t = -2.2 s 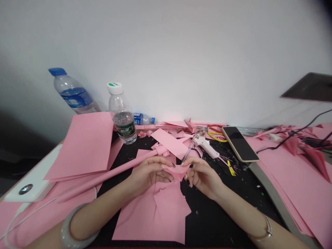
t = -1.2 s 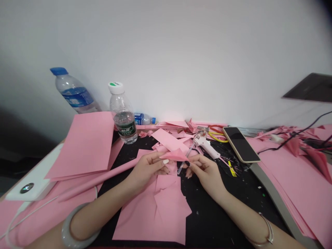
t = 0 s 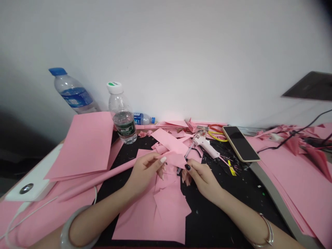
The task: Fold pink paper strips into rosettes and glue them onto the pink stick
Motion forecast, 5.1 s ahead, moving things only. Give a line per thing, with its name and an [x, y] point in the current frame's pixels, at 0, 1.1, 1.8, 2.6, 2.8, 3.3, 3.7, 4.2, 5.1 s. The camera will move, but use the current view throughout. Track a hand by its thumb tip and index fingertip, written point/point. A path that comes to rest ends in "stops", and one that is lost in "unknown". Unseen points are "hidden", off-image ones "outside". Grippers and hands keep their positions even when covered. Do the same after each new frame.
small folded pink paper: [176, 160] [180, 161] [178, 167] [176, 158] [178, 158] [180, 156] [179, 157] [175, 159] [174, 156]
left hand: [166, 157]/[164, 167] [171, 161]/[170, 174] [173, 164]/[169, 179] [176, 158]/[181, 166] [176, 159]/[183, 160] [176, 158]/[182, 160] [177, 157]/[181, 160] [174, 156]/[175, 170] [176, 157]/[171, 149]
right hand: [186, 166]/[185, 178] [189, 164]/[189, 179] [181, 169]/[184, 184] [180, 158]/[179, 171] [180, 163]/[176, 172] [179, 162]/[174, 167] [179, 162]/[179, 173] [180, 162]/[180, 172] [181, 155]/[185, 169]

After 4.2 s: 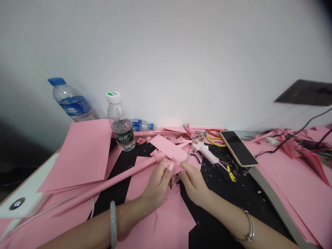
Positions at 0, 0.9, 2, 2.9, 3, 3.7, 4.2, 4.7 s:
left hand: [173, 164]/[174, 178] [176, 165]/[171, 156] [174, 169]/[176, 175] [175, 168]/[175, 177] [175, 168]/[173, 178] [177, 169]/[174, 179] [178, 170]/[178, 179] [175, 169]/[171, 179]
right hand: [179, 170]/[179, 180] [180, 163]/[184, 176] [178, 165]/[182, 172] [179, 165]/[185, 175] [179, 165]/[186, 175] [178, 165]/[187, 176] [181, 159]/[186, 168] [178, 166]/[184, 175]

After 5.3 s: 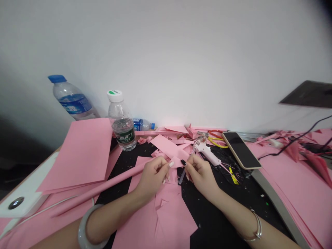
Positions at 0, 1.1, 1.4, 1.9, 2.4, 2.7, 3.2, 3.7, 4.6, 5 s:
small folded pink paper: [177, 162] [179, 174] [180, 176] [180, 177] [180, 174] [181, 176] [181, 178] stops
left hand: [170, 162]/[165, 174] [175, 166]/[170, 178] [178, 168]/[173, 180] [181, 172]/[177, 183] [185, 173]/[185, 180] [184, 179]/[183, 184] [183, 181]/[182, 185] [183, 179]/[183, 185] [183, 182]/[178, 186] [184, 182]/[180, 187]
right hand: [184, 161]/[190, 171] [183, 175]/[184, 178] [186, 177]/[181, 173] [183, 183]/[180, 186] [182, 176]/[188, 178] [183, 170]/[189, 178] [184, 172]/[190, 178] [184, 171]/[190, 178] [185, 173]/[191, 181] [185, 173]/[189, 181]

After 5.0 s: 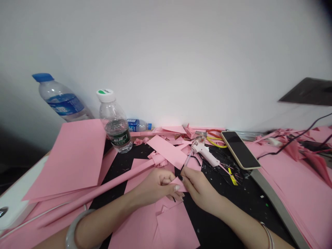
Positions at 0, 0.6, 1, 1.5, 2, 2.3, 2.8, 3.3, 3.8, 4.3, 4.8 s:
small folded pink paper: [178, 184] [177, 182] [177, 180] [177, 180] [176, 172] [177, 179] [175, 173] [178, 181] [175, 177] [173, 174] [171, 171]
left hand: [181, 186]/[177, 191] [181, 185]/[180, 189] [184, 186]/[182, 188] [182, 184]/[182, 186] [181, 176]/[173, 179] [180, 182]/[171, 189] [179, 176]/[175, 181] [184, 186]/[174, 189] [179, 176]/[176, 175] [178, 171]/[178, 180] [178, 174]/[178, 175]
right hand: [183, 176]/[187, 184] [182, 176]/[189, 188] [183, 175]/[191, 186] [184, 174]/[188, 185] [181, 176]/[186, 187] [181, 175]/[184, 182] [183, 175]/[182, 169] [182, 177]/[177, 178] [187, 174]/[181, 178] [187, 179]/[177, 177] [187, 176]/[176, 176]

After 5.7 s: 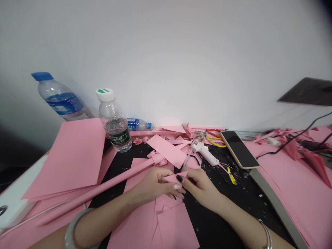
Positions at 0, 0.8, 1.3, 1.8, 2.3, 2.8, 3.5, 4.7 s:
left hand: [182, 185]/[182, 186] [184, 193]/[183, 195] [175, 171]/[174, 172] [179, 176]/[176, 167] [179, 178]/[178, 172] [181, 181]/[178, 174] [180, 182]/[179, 172] [181, 185]/[180, 173]
right hand: [180, 176]/[186, 189] [182, 180]/[190, 193] [182, 178]/[177, 180] [181, 174]/[183, 179] [179, 175]/[184, 179] [179, 175]/[185, 177] [181, 175]/[186, 183] [182, 173]/[189, 185]

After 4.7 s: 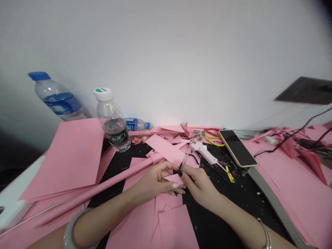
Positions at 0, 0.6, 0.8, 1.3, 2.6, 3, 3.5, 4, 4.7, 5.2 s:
small folded pink paper: [175, 179] [172, 170] [173, 170] [178, 179] [173, 171] [174, 173] [176, 184] [178, 186] [175, 172] [174, 171]
left hand: [180, 184]/[179, 172] [178, 175]/[174, 175] [177, 171]/[171, 176] [180, 183]/[177, 176] [175, 170]/[175, 172] [178, 177]/[176, 178] [182, 188]/[180, 193] [182, 187]/[185, 192] [176, 173]/[175, 175] [174, 171]/[174, 184]
right hand: [181, 172]/[188, 183] [179, 172]/[183, 189] [180, 177]/[185, 192] [184, 174]/[182, 179] [186, 174]/[172, 170] [188, 173]/[178, 167] [180, 177]/[190, 191] [180, 178]/[187, 190] [183, 170]/[179, 174] [183, 170]/[175, 166]

